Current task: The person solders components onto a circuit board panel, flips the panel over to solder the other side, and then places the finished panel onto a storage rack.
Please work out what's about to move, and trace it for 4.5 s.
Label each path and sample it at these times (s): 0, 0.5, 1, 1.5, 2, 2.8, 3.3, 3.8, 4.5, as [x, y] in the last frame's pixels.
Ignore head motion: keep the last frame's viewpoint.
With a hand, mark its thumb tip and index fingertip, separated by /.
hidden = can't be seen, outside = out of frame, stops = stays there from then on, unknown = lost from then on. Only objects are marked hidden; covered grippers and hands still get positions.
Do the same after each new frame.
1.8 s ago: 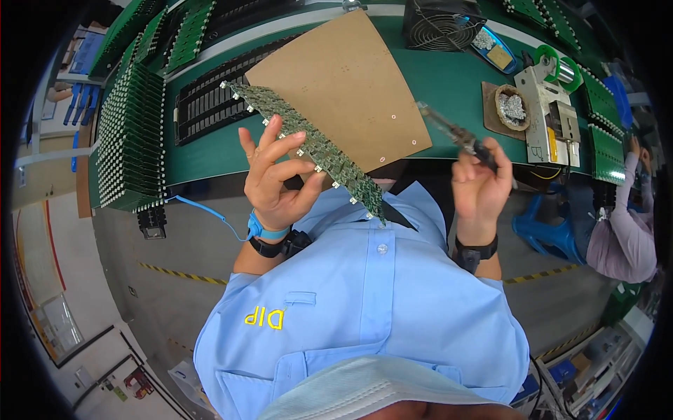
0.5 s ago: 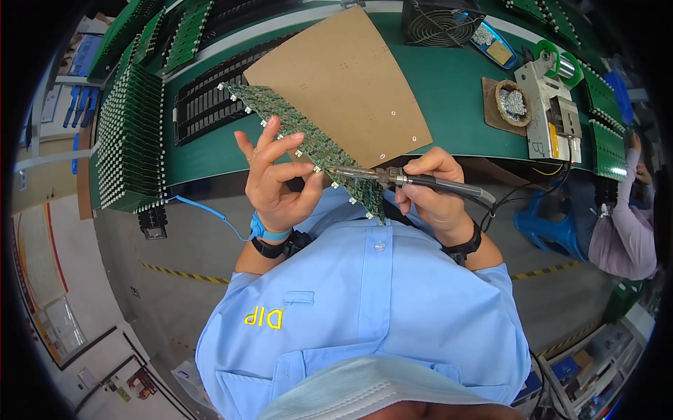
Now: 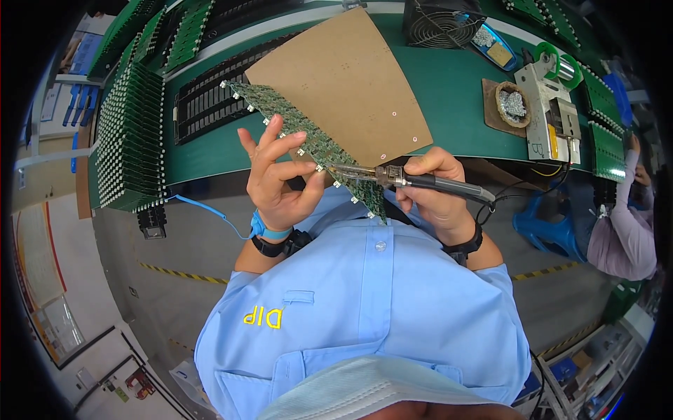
green circuit board panel: [310, 143] [310, 143] [310, 142] [312, 140] [312, 140] [313, 140] [315, 135] [335, 115] [339, 112]
soldering iron: [410, 180] [410, 181] [416, 181] [417, 189] [417, 196] [433, 174] [437, 173] [444, 148] [446, 144]
right hand: [404, 186]/[408, 169] [402, 190]/[409, 170] [409, 191]/[417, 169] [406, 197]/[411, 179] [404, 204]/[407, 189] [424, 187]/[432, 157] [412, 192]/[413, 177] [414, 150]/[419, 142] [420, 141]/[425, 133]

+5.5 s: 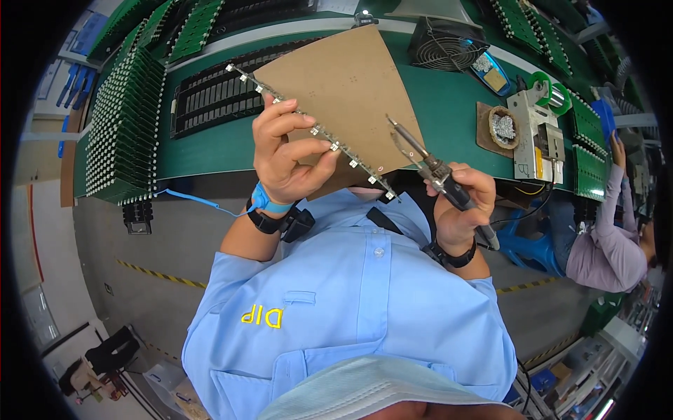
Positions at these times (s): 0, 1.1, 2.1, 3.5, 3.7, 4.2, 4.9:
green circuit board panel: [314, 129] [325, 126] [325, 122] [351, 122] [345, 128] [334, 112] [322, 128]
soldering iron: [445, 180] [428, 182] [471, 166] [459, 151] [452, 155] [441, 169] [439, 169]
left hand: [334, 148]/[324, 145] [334, 151]/[327, 148] [338, 147]/[332, 144] [282, 86]/[282, 63] [280, 88]/[278, 67] [325, 114]/[302, 92] [337, 145]/[331, 142]
right hand: [484, 230]/[451, 169] [413, 188]/[425, 172] [450, 168]/[464, 150] [432, 143]/[443, 141] [425, 147]/[435, 144] [410, 170]/[418, 174] [472, 199]/[441, 152]

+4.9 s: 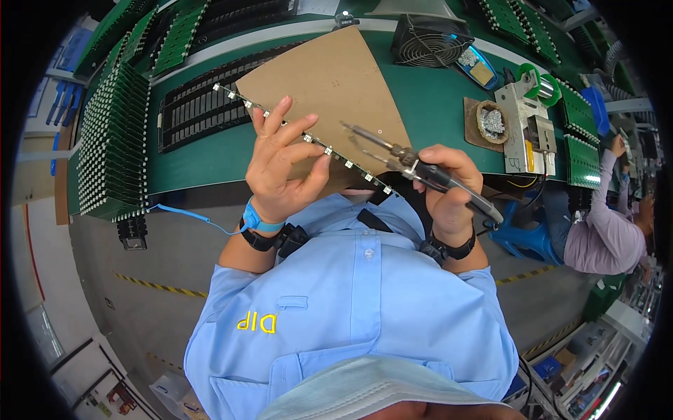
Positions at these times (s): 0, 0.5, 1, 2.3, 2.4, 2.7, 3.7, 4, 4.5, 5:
green circuit board panel: [306, 136] [305, 142] [304, 142] [304, 141] [304, 140] [317, 125] [333, 118] [328, 120] [282, 100] [325, 115]
soldering iron: [426, 172] [419, 180] [419, 183] [429, 170] [426, 170] [429, 165] [436, 146] [437, 145] [448, 147] [447, 158]
left hand: [322, 153]/[315, 151] [319, 160]/[311, 160] [317, 161]/[311, 163] [322, 157]/[313, 156] [323, 156]/[313, 151] [337, 134]/[325, 104] [296, 92]/[284, 74] [267, 83]/[259, 65] [183, 116]/[180, 102] [327, 190]/[341, 177]
right hand: [461, 201]/[428, 154] [402, 189]/[415, 165] [398, 194]/[410, 172] [399, 200]/[407, 180] [396, 199]/[404, 181] [397, 175]/[404, 168] [411, 145]/[417, 137] [413, 144]/[419, 135] [422, 147]/[428, 134] [425, 162]/[429, 146]

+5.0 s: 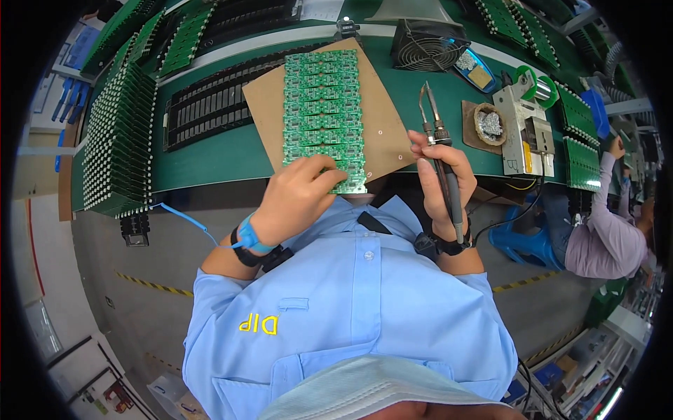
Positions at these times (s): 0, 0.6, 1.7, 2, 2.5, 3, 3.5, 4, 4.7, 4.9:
soldering iron: [443, 157] [431, 178] [423, 170] [423, 161] [417, 143] [417, 136] [423, 134] [500, 179] [418, 134] [417, 134]
left hand: [326, 190]/[339, 177] [350, 146]/[356, 129] [349, 147]/[361, 132] [346, 145]/[355, 126] [342, 126]/[352, 101] stops
right hand: [420, 162]/[424, 147] [431, 180]/[426, 159] [410, 167]/[419, 154] [409, 159]/[417, 146] [403, 140]/[408, 126] [402, 136]/[405, 120] [406, 133]/[408, 117] [488, 163]/[497, 152] [405, 131]/[406, 113] [404, 131]/[404, 114]

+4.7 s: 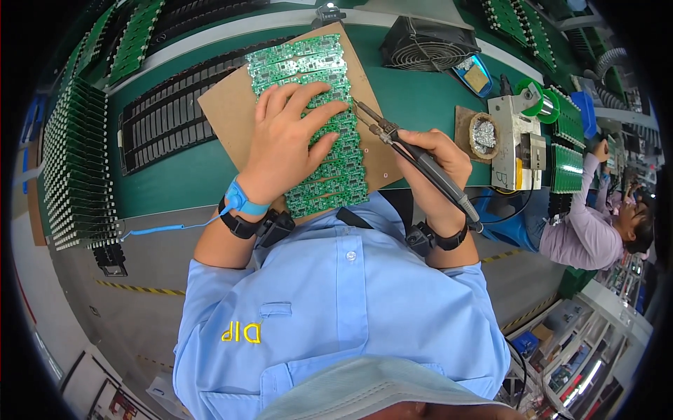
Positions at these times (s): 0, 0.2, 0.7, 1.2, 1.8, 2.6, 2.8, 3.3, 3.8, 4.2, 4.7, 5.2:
green circuit board panel: [309, 122] [309, 122] [310, 122] [312, 125] [319, 128] [291, 141] [281, 161] [318, 168] [319, 169] [322, 168] [319, 175] [315, 188]
soldering iron: [412, 155] [411, 156] [422, 162] [471, 198] [402, 183] [389, 181] [397, 184] [458, 181] [432, 172] [432, 173] [427, 178] [420, 188]
left hand: [328, 135]/[343, 108] [328, 135]/[342, 108] [329, 135]/[343, 109] [325, 132]/[338, 108] [302, 87]/[306, 51] [245, 74]/[239, 54] [207, 99]/[213, 88] [212, 162]/[209, 156] [227, 167]/[226, 162] [228, 166]/[229, 161] [214, 180]/[227, 166] [188, 224]/[229, 170]
right hand: [398, 148]/[401, 132] [396, 149]/[399, 133] [407, 157]/[413, 141] [466, 195]/[479, 181] [373, 197]/[389, 180] [362, 199]/[377, 180] [364, 208]/[382, 185] [422, 184]/[432, 167] [400, 175]/[410, 161] [402, 173]/[410, 163] [398, 180]/[406, 170] [394, 194]/[399, 187]

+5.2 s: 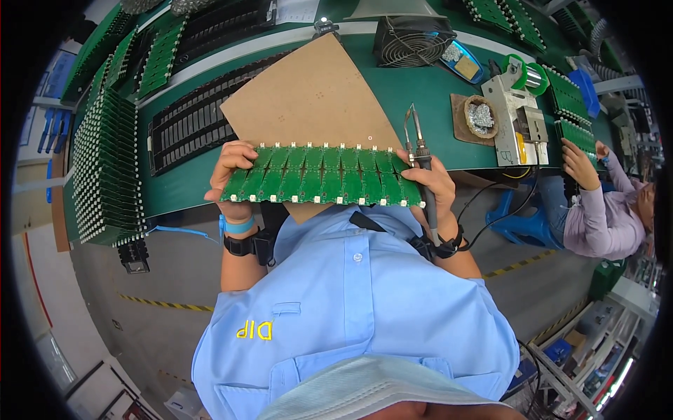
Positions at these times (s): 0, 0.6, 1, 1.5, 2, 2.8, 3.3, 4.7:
green circuit board panel: [324, 174] [325, 173] [326, 172] [329, 165] [341, 160] stops
soldering iron: [425, 171] [427, 169] [426, 169] [428, 166] [445, 167] [462, 165] [448, 169] [443, 168]
left hand: [208, 205]/[248, 164] [205, 198]/[245, 158] [209, 188]/[245, 156] [221, 159]/[258, 164] [254, 174]/[270, 149] [266, 178]/[277, 153] [261, 177]/[269, 168] [267, 166]/[273, 145]
right hand: [401, 180]/[404, 171] [401, 175]/[407, 165] [401, 174]/[407, 167] [403, 173]/[409, 165] [417, 165]/[428, 153] [432, 158]/[447, 153] [423, 164]/[436, 161] [418, 161]/[428, 158]

